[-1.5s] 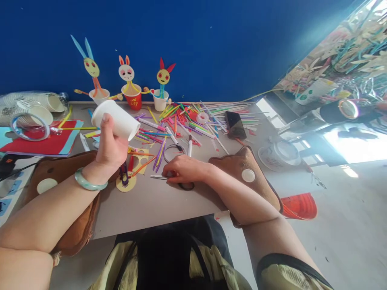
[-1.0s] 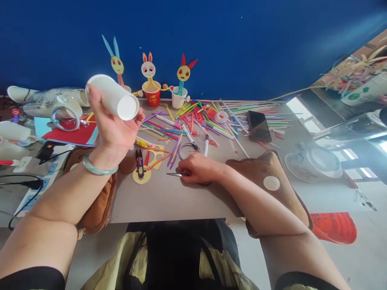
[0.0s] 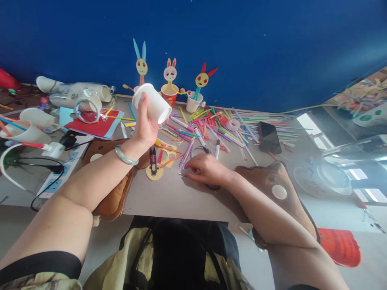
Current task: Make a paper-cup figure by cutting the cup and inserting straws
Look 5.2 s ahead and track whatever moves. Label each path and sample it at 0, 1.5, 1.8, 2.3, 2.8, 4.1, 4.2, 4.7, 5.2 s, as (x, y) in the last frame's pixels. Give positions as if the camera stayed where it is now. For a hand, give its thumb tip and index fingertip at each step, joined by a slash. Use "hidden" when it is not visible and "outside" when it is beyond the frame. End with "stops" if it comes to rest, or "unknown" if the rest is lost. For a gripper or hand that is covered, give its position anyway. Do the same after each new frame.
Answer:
white paper cup: (152, 104) (162, 109) (163, 109) (162, 109) (167, 117) (182, 130) (180, 127) stops
small dark thread snips: (153, 160) (153, 158) (155, 163) (168, 156) (200, 132) (213, 134) (213, 133) (200, 144) (198, 144)
black-handled scissors: (201, 178) (182, 176) stops
left hand: (142, 89)/(156, 92) (156, 97)/(162, 98) (155, 98)/(161, 97) (155, 98)/(163, 98) (165, 108)/(169, 105) (180, 121)/(186, 125) (177, 118)/(183, 122) (178, 119)/(183, 121) (178, 122)/(180, 121)
right hand: (187, 173)/(185, 171) (152, 166)/(160, 164) (156, 159)/(163, 163) (167, 154)/(171, 157) (196, 137)/(201, 141) (209, 138)/(199, 142) (216, 136)/(199, 145) (195, 146)/(193, 149) (194, 145)/(193, 149)

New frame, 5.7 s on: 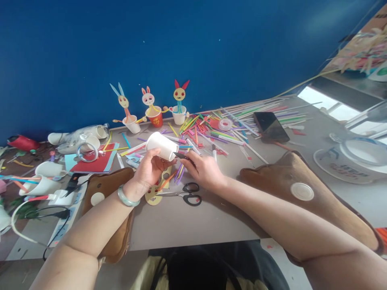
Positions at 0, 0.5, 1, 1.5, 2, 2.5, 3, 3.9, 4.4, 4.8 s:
white paper cup: (162, 147) (162, 147) (161, 147) (162, 148) (163, 148) (161, 148) (163, 148) (151, 141) (152, 141) (156, 144)
left hand: (160, 148)/(164, 141) (162, 146)/(166, 145) (160, 145)/(166, 144) (161, 145)/(168, 144) (163, 145)/(169, 149) (161, 143)/(166, 147) (161, 144)/(167, 146) (144, 134)/(157, 134) (150, 136)/(159, 137) (153, 139)/(163, 142)

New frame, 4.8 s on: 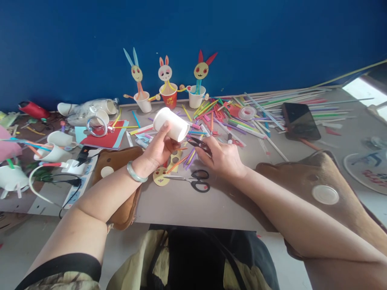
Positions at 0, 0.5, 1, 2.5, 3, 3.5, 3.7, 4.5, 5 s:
white paper cup: (172, 125) (176, 129) (177, 130) hidden hidden hidden (173, 130) stops
small dark thread snips: (199, 144) (195, 144) (193, 144) (190, 147) (191, 148) (196, 149) (191, 145) (190, 147) (195, 148)
left hand: (170, 118)/(178, 124) (173, 120)/(186, 130) (172, 119)/(184, 128) unknown
right hand: (197, 147)/(201, 142) (198, 149)/(198, 149) (196, 149)/(195, 144) (192, 152)/(193, 153) (193, 152)/(194, 153) (193, 150)/(196, 157) (193, 151)/(196, 150) (192, 152)/(192, 147) (194, 151)/(196, 160)

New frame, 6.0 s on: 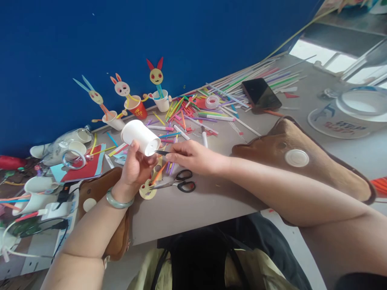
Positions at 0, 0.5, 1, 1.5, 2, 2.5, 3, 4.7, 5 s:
white paper cup: (141, 138) (142, 139) (148, 141) (148, 143) (147, 142) (148, 142) (148, 142) hidden (146, 150)
left hand: (138, 138)/(151, 141) (139, 136)/(150, 143) (151, 144)/(150, 144) (142, 140)/(155, 146) (137, 138)/(157, 147) stops
right hand: (165, 156)/(177, 163) (168, 156)/(170, 152) (171, 159)/(174, 152) (170, 164)/(172, 160) (165, 162)/(171, 159) (164, 157)/(169, 158) (163, 157)/(168, 158) (167, 156)/(172, 154) (169, 155)/(171, 155)

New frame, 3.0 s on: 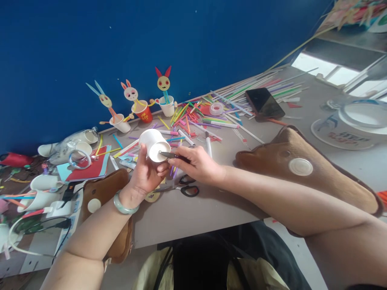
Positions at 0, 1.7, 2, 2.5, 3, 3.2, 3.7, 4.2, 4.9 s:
right hand: (170, 160)/(173, 162) (174, 160)/(178, 158) (175, 159)/(177, 159) (176, 157)/(180, 157) (177, 157)/(184, 155) (177, 157)/(185, 156) (179, 157)/(184, 157) (177, 157)/(182, 160) (175, 157)/(182, 162)

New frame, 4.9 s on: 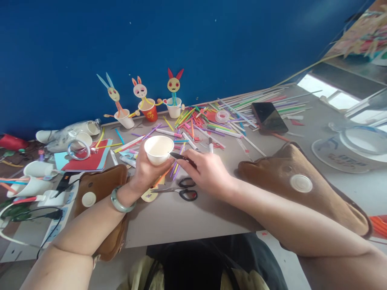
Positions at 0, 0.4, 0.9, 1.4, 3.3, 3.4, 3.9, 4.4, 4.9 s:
left hand: (173, 158)/(157, 142) (174, 158)/(155, 142) (171, 158)/(157, 141) (172, 159)/(160, 143) (161, 150)/(167, 149) (162, 150)/(169, 146) (167, 151)/(166, 140) (169, 154)/(163, 142) (172, 160)/(164, 144)
right hand: (179, 159)/(185, 165) (182, 158)/(185, 159) (180, 156)/(185, 162) (178, 155)/(185, 169) (181, 159)/(185, 158) (182, 158)/(184, 155) (183, 159)/(187, 153) (186, 161)/(189, 157) (189, 164)/(192, 163)

